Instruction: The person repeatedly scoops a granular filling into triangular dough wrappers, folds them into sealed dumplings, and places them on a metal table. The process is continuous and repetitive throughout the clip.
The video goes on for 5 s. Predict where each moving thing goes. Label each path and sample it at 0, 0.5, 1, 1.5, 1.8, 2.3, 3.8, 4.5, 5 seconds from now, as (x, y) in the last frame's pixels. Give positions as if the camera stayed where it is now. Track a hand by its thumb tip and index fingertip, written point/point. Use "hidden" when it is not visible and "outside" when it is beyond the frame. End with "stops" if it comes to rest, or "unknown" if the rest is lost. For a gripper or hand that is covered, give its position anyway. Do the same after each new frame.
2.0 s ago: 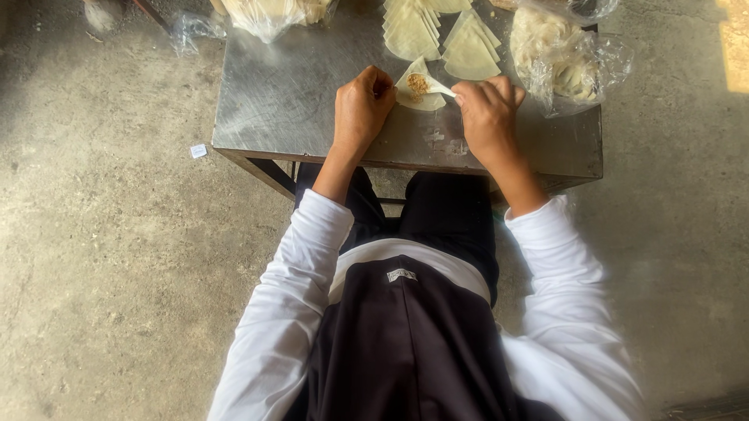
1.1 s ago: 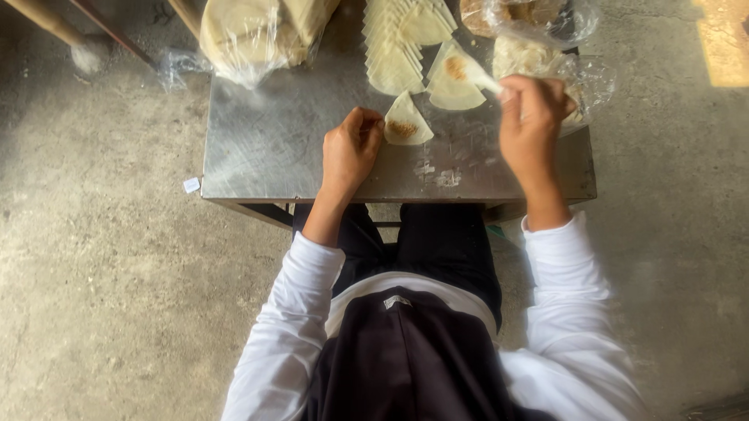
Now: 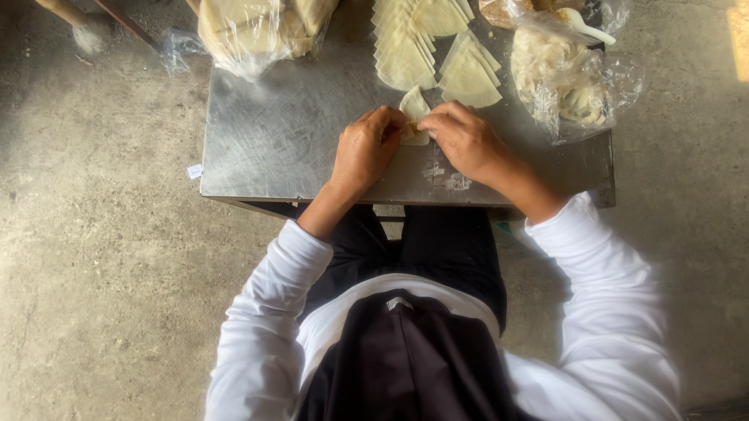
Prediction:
left hand: (400, 131)/(400, 120) (406, 134)/(407, 126) (409, 136)/(405, 125) (407, 119)/(407, 114) stops
right hand: (428, 132)/(423, 126) (417, 139)/(419, 130) (419, 142)/(422, 128) (423, 117)/(422, 115) (421, 118)/(423, 114) (417, 131)/(422, 123) (416, 119)/(418, 109) (415, 130)/(416, 111) (412, 123)/(417, 107)

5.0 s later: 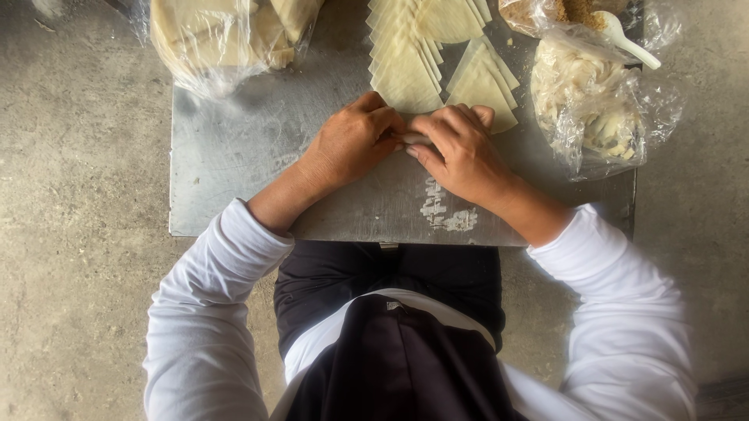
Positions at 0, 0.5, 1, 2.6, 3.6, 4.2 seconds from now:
left hand: (403, 144)/(397, 130) (404, 131)/(401, 118) (408, 131)/(400, 118) (377, 86)/(370, 93) (377, 95)/(378, 90) (384, 128)/(377, 110)
right hand: (408, 149)/(414, 131) (416, 152)/(416, 122) (410, 138)/(415, 115) (603, 182)/(617, 174) (433, 56)/(431, 51) (427, 128)/(423, 123)

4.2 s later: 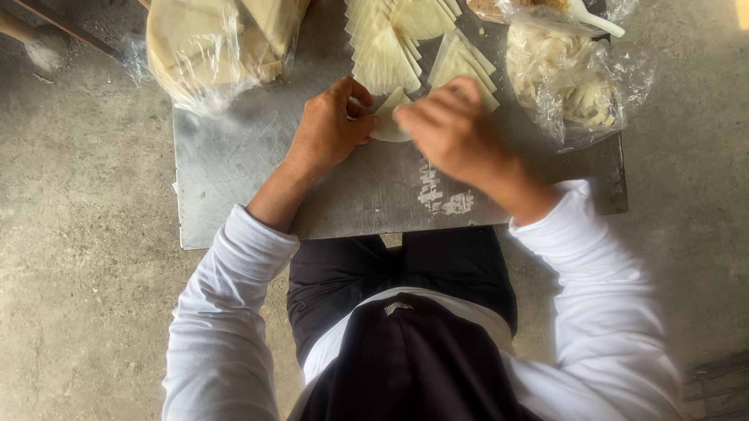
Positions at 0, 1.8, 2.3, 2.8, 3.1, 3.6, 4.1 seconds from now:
white plastic spoon: (589, 16) (583, 11) (586, 9) (590, 6) (592, 5) (419, 113) (410, 114)
left hand: (375, 118)/(366, 102) (368, 128)/(371, 99) (369, 125)/(368, 101) (367, 123)/(367, 103) (366, 131)/(365, 109) stops
right hand: (415, 112)/(410, 107) (590, 19)/(597, 14) unknown

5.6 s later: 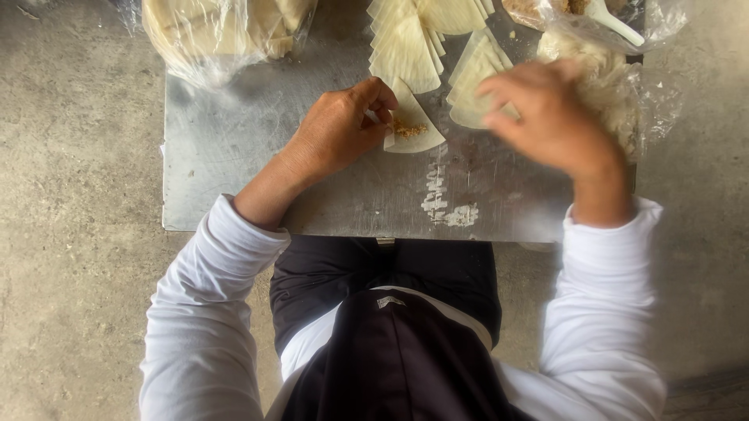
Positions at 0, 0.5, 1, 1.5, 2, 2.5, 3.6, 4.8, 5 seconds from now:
left hand: (382, 126)/(388, 105) (375, 111)/(376, 96) (370, 123)/(376, 112) (368, 120)/(371, 117) (384, 136)/(383, 127) (401, 130)/(406, 116) (398, 139)/(400, 127) (399, 134)/(393, 123) (397, 119)/(391, 115)
right hand: (486, 121)/(482, 107) (434, 111)/(411, 110) (426, 109)/(409, 120) (427, 110)/(413, 120) (440, 136)/(435, 129) (429, 125)/(426, 122) (413, 163)/(413, 136) (407, 131)/(414, 128) (409, 142)/(415, 119)

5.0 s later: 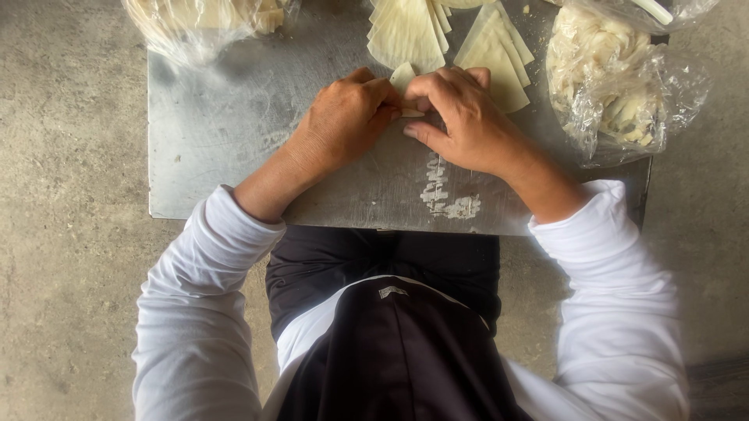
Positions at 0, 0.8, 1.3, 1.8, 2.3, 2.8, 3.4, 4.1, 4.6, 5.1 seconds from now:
triangular dough wrapper: (406, 99) (404, 92) (404, 89) (402, 89) (402, 114) (403, 121) (406, 106) (748, 231) hidden hidden
left hand: (398, 106)/(391, 101) (398, 96)/(384, 92) (397, 96)/(387, 90) (395, 91)/(383, 85) (397, 109)/(389, 102) (395, 117)/(387, 109) (398, 108)/(391, 95) (373, 69)/(359, 57) (370, 67)/(358, 54) (374, 59)/(359, 58)
right hand: (410, 131)/(417, 107) (407, 107)/(416, 98) (410, 99)/(414, 93) (412, 93)/(414, 86) (402, 124)/(409, 111) (404, 129)/(410, 112) (402, 121)/(406, 88) (732, 235)/(729, 234) (596, 191)/(607, 189) unknown

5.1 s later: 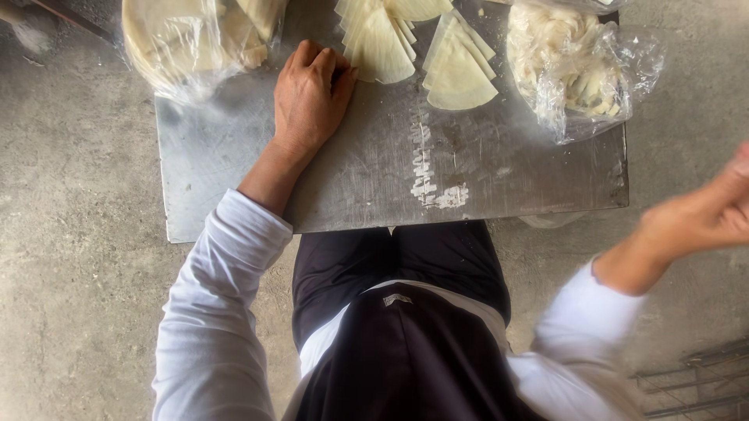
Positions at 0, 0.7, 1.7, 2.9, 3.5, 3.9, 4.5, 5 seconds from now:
triangular dough wrapper: hidden (378, 36) (378, 99) (413, 101) (387, 115) (379, 101) (407, 11) (374, 78)
left hand: (353, 70)/(340, 71) (352, 69)/(343, 66) (363, 102)/(352, 83) (382, 101)/(370, 97) (356, 124)/(350, 113) (362, 102)/(351, 88) (348, 63)/(346, 64) (355, 75)/(346, 72)

